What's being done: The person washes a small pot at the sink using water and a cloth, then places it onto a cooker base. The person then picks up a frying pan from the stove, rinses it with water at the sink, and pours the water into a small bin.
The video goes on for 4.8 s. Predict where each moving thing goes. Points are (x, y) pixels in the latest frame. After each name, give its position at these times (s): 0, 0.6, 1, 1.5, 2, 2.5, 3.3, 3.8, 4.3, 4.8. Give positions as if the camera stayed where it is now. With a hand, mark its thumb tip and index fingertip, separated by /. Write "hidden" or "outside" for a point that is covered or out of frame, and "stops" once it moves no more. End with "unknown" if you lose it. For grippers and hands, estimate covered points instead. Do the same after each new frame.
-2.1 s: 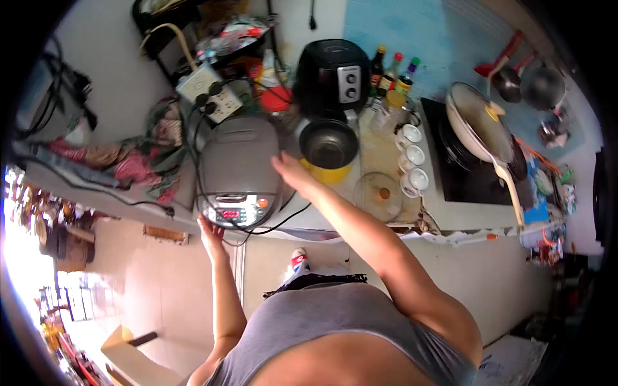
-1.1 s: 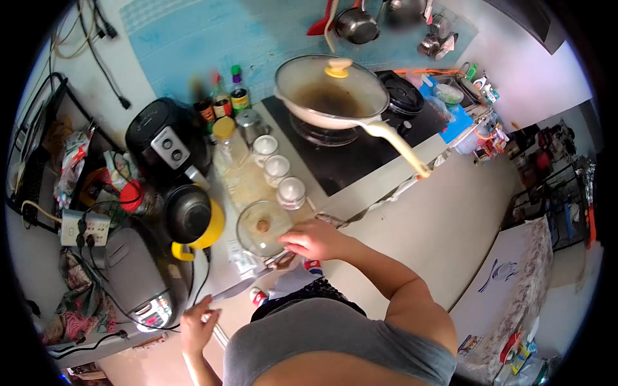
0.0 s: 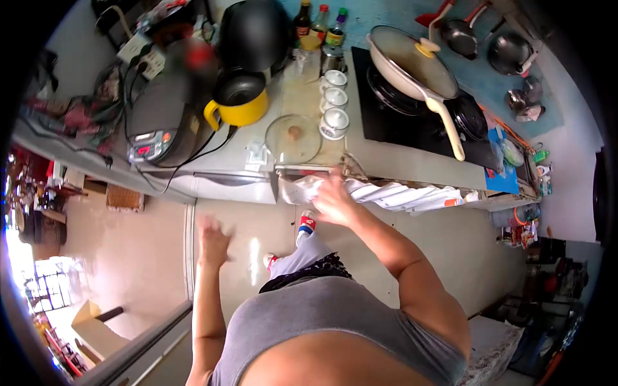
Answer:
small yellow electric pot: (239, 98) (239, 98) (240, 95) (243, 102) (243, 100) (251, 111) (461, 231) (502, 206) (505, 177) (518, 169)
black power cord: (208, 152) (208, 152) (214, 156) (222, 161) (222, 171) hidden hidden hidden hidden hidden
left hand: (236, 238)/(234, 224) (218, 257)/(208, 246) (215, 111)/(202, 95) (225, 113)/(223, 116) (223, 107)/(221, 107) (231, 118)/(225, 115) (479, 236)/(476, 232) (518, 209)/(518, 205) (524, 192)/(522, 189) (533, 173)/(531, 171)
right hand: (310, 218)/(306, 214) (283, 185)/(281, 178) (231, 138)/(233, 141) (235, 140)/(238, 148) (217, 161)/(221, 169) (288, 201)/(293, 205) (477, 268)/(475, 267) (502, 216)/(499, 214) (500, 193)/(496, 199) (519, 194)/(517, 198)

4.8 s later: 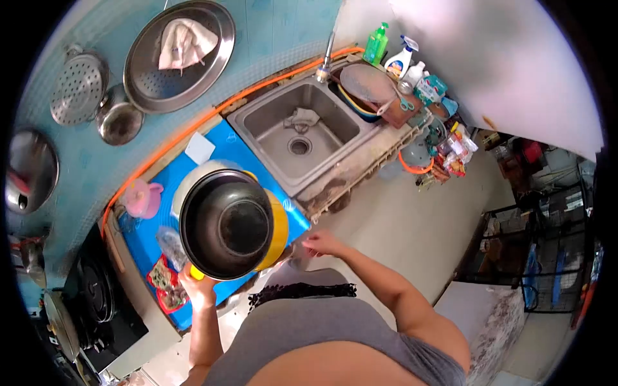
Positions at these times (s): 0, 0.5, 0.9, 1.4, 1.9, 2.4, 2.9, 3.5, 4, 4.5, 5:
small yellow electric pot: (232, 224) (282, 155) (298, 136) (312, 103) (315, 98) (313, 103) (316, 99) (315, 105) (329, 103) (317, 105) (319, 104)
grey-white dishcloth: (302, 119) (301, 116) (309, 101) (372, 72) stops
left hand: (214, 264)/(208, 258) (279, 182)/(268, 188) (303, 155)/(297, 163) (312, 118)/(305, 120) (318, 109)/(305, 112) (311, 116)/(303, 118) (312, 108)/(305, 113) (314, 115)/(304, 118) (317, 112)/(311, 113) (309, 112)/(303, 118) (313, 113)/(304, 113)
right hand: (303, 240)/(306, 245) (309, 122)/(304, 117) (324, 91)/(323, 93) (378, 62)/(376, 61) (318, 78)/(318, 66) (328, 74)/(327, 72) (323, 74)/(318, 71) (317, 103)/(314, 106) (307, 104)/(302, 101) (317, 92)/(312, 94) (318, 111)/(314, 114)

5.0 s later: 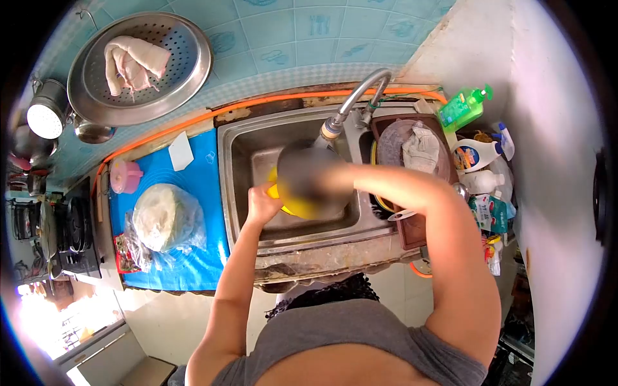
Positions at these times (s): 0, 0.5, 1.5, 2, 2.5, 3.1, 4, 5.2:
small yellow electric pot: (308, 179) (300, 169) (299, 182) (296, 179) (298, 185) (298, 180) (289, 180) (283, 181)
grey-white dishcloth: (421, 149) (421, 149) (421, 149) (350, 161) (291, 176) (300, 167) (317, 182) (312, 203)
left hand: (288, 193)/(281, 183) (280, 181)/(275, 175) (280, 197)/(273, 190) (287, 200)/(277, 189) (291, 212)/(283, 203) (277, 202)/(274, 194) (282, 196)/(273, 188) (275, 196)/(267, 188)
right hand: (304, 186)/(299, 185) (304, 175)/(304, 173) (377, 160)/(377, 160) (359, 161)/(360, 149) (292, 158)/(279, 161) (308, 177)/(304, 175) (316, 194)/(316, 190) (321, 210)/(317, 206)

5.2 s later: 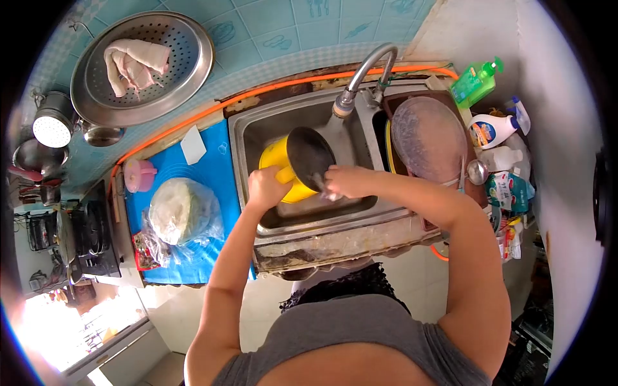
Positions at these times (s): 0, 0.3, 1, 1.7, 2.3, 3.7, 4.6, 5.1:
small yellow electric pot: (296, 165) (299, 176) (293, 159) (307, 138) (315, 163) (292, 169) (237, 146) (250, 151)
grey-white dishcloth: (327, 186) (329, 149) (321, 153) (333, 170) (317, 146) (281, 157) hidden hidden
left hand: (290, 181)/(281, 173) (280, 182)/(276, 169) (291, 162)/(280, 155) (314, 169)/(311, 169) (310, 185)/(301, 173) (282, 192)/(274, 181) (237, 182)/(232, 184) (240, 174)/(233, 173)
right hand: (338, 193)/(333, 189) (334, 149)/(329, 135) (316, 141)/(322, 143) (333, 165)/(334, 170) (314, 136)/(303, 139) (277, 166)/(271, 151) (328, 212)/(336, 208) (328, 188)/(335, 185)

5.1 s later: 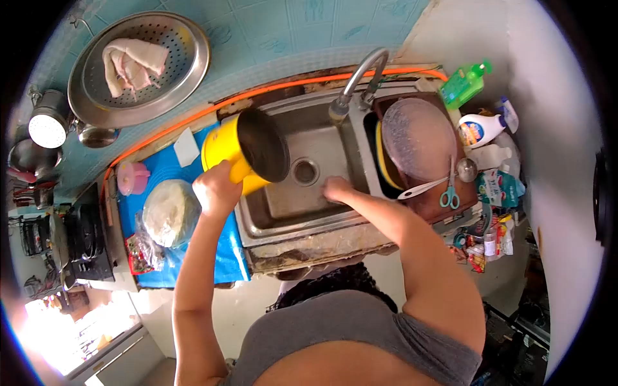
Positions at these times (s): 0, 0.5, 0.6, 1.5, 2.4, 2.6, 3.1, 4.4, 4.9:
small yellow electric pot: (245, 152) (316, 147) (319, 150) (310, 144) (301, 154) (289, 153) (247, 173) (267, 200) (286, 177)
grey-white dishcloth: hidden (360, 126) (363, 128) (359, 140) hidden hidden (347, 167) (276, 135) (274, 142)
left hand: (236, 174)/(229, 173) (295, 167)/(289, 161) (297, 168)/(291, 163) (296, 160)/(288, 152) (301, 174)/(296, 167) (303, 183)/(299, 182) (214, 176)/(211, 170) (217, 210)/(219, 230) (218, 196)/(220, 201)
right hand: (320, 189)/(327, 185) (349, 109)/(365, 89) (351, 115)/(362, 86) (342, 125)/(347, 123) (371, 115)/(362, 95) (364, 103)/(359, 89) (349, 159)/(349, 145) (291, 136)/(277, 136) (301, 138)/(287, 139)

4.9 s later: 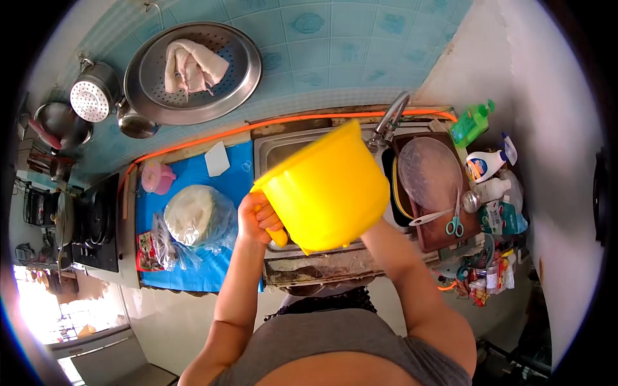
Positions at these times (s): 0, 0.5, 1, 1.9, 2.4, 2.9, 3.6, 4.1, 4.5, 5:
small yellow electric pot: (323, 188) (284, 178) (256, 188) (254, 176) (275, 180) (258, 269) (230, 276) (235, 273) (291, 242) (328, 251)
grey-white dishcloth: (316, 158) (318, 162) (348, 209) (367, 171) (331, 222) (356, 232) (329, 240) (327, 244) (331, 264) hidden
left hand: (261, 197)/(264, 200) (268, 198)/(269, 199) (238, 248)/(230, 236) (217, 215)/(211, 223) (246, 233)/(242, 245) (256, 301)/(252, 293) (229, 307)/(225, 304) (214, 295)/(221, 304) (241, 267)/(261, 285) (270, 283)/(274, 291)
right hand: (335, 160)/(323, 159) (308, 186)/(308, 171) (349, 193)/(350, 189) (385, 157)/(373, 136) (339, 216)/(334, 199) (354, 226)/(351, 212) (342, 220)/(334, 220) (340, 236)/(333, 224) (324, 285)/(336, 260) (353, 198)/(324, 201)

